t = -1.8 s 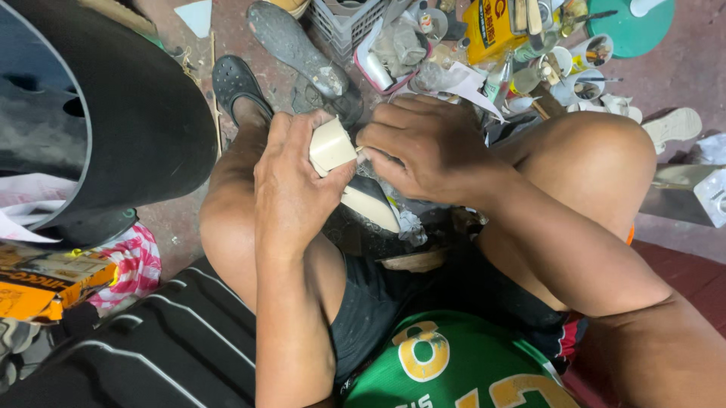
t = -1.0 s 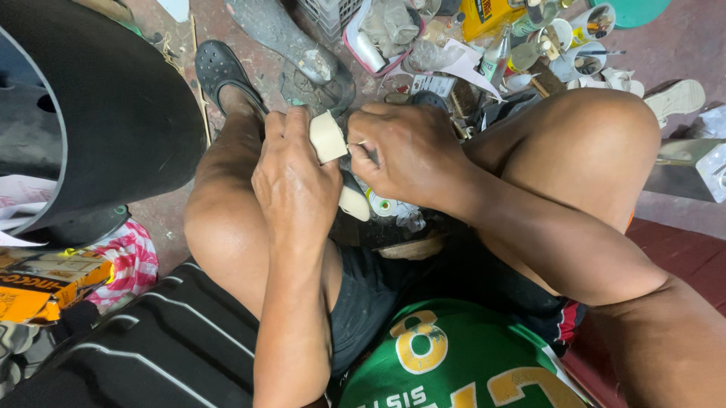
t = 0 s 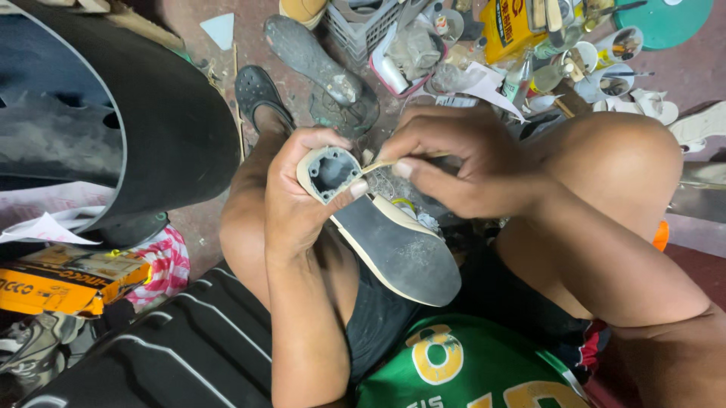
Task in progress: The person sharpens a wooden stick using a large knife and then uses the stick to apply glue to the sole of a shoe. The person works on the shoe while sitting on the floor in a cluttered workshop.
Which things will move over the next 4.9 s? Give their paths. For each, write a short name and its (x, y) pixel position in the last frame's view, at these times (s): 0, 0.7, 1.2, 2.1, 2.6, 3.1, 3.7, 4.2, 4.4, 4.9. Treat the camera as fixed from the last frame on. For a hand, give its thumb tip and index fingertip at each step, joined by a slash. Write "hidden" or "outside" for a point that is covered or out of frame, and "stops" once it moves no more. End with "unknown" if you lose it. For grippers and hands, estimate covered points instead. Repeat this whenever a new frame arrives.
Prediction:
cream high-heeled shoe with black sole: (374, 227) (375, 222) (370, 188) (344, 189) (342, 187) (384, 227) (382, 220) (377, 210) (380, 211) (374, 210)
thin wooden stick: (399, 160) (400, 164) (379, 156) (397, 170) (407, 173) (417, 175) (395, 181) (387, 175) (390, 174) (399, 171)
left hand: (368, 192)/(342, 148) (369, 177)/(327, 124) (360, 160)/(329, 138) (349, 152)/(304, 144) (342, 160)/(298, 140) (374, 188)/(335, 148) (386, 193)/(346, 151) (383, 182)/(355, 151) (378, 178)/(364, 154) (377, 177)/(361, 152)
right hand: (403, 166)/(388, 158) (389, 177)/(375, 163) (393, 160)/(382, 152) (454, 164)/(440, 157) (469, 223)/(452, 210) (425, 188)/(413, 166) (413, 189)/(397, 169) (416, 194)/(411, 182) (414, 192)/(409, 180) (427, 184)/(421, 174)

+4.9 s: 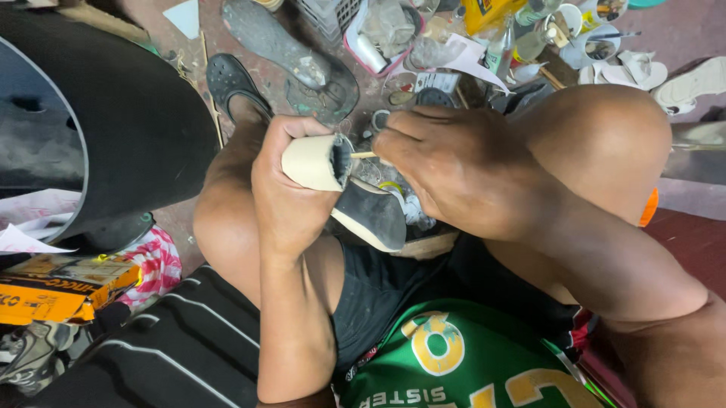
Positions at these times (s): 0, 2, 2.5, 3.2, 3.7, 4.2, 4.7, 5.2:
cream high-heeled shoe with black sole: (349, 197) hidden hidden (307, 183) (347, 175) (365, 212) (356, 202) (361, 201)
thin wooden stick: (366, 155) (523, 110) (509, 103) (513, 101) (571, 76) (600, 40) (430, 97) (439, 122)
small thin scrap piece: hidden hidden hidden hidden hidden (507, 92) (353, 144) (353, 158)
right hand: (398, 168)/(390, 157) (513, 117)/(520, 102) (502, 111)/(503, 114) (503, 100)/(507, 99) (534, 84)/(528, 75) (521, 90)/(496, 93) (376, 148)/(362, 135) (380, 165)/(368, 155)

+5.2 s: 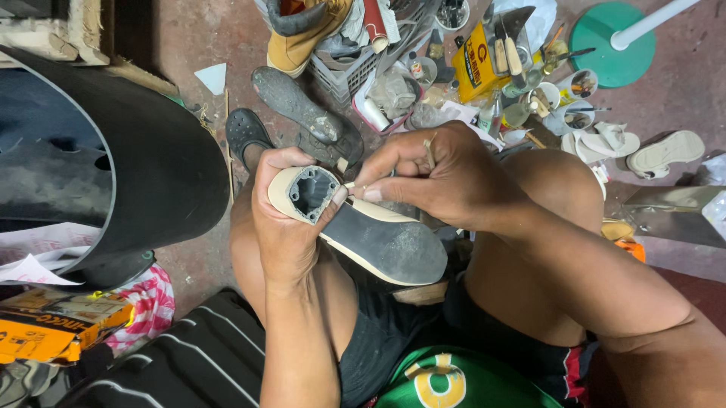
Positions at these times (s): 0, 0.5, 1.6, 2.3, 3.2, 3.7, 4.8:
cream high-heeled shoe with black sole: (357, 227) (355, 232) (348, 222) (361, 229) (367, 240) (357, 223) (355, 216)
thin wooden stick: (430, 155) (426, 183) (393, 219) hidden hidden hidden (384, 232)
small thin scrap piece: (352, 186) (352, 201) (340, 202) (350, 183) (346, 177) (352, 202) hidden
left hand: (350, 194)/(308, 162) (353, 197)/(312, 166) (353, 187)/(318, 160) (348, 189)/(314, 159) (337, 191)/(312, 157) (334, 176)/(304, 154) (350, 180)/(318, 156)
right hand: (376, 193)/(366, 184) (379, 196)/(356, 186) (350, 208)/(345, 187) (367, 184)/(358, 165) (358, 174)/(362, 166) (365, 196)/(373, 181) (347, 199)/(332, 181)

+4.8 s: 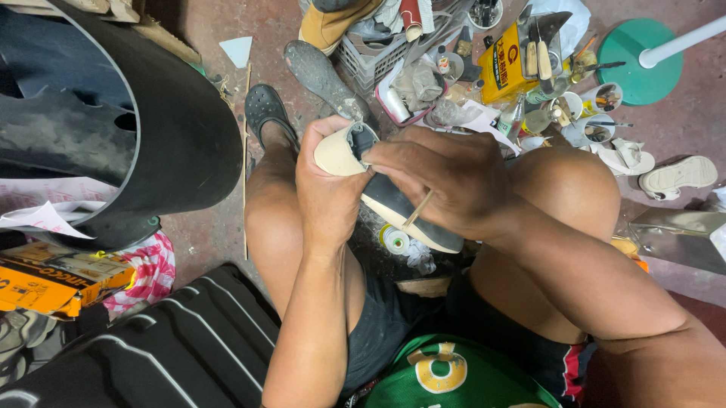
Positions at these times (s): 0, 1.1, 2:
cream high-heeled shoe with black sole: (383, 193) (382, 205) (385, 209)
thin wooden stick: (419, 207) (421, 190) (422, 192)
left hand: (383, 157)/(354, 128) (388, 160)/(362, 140) (389, 171)/(363, 147)

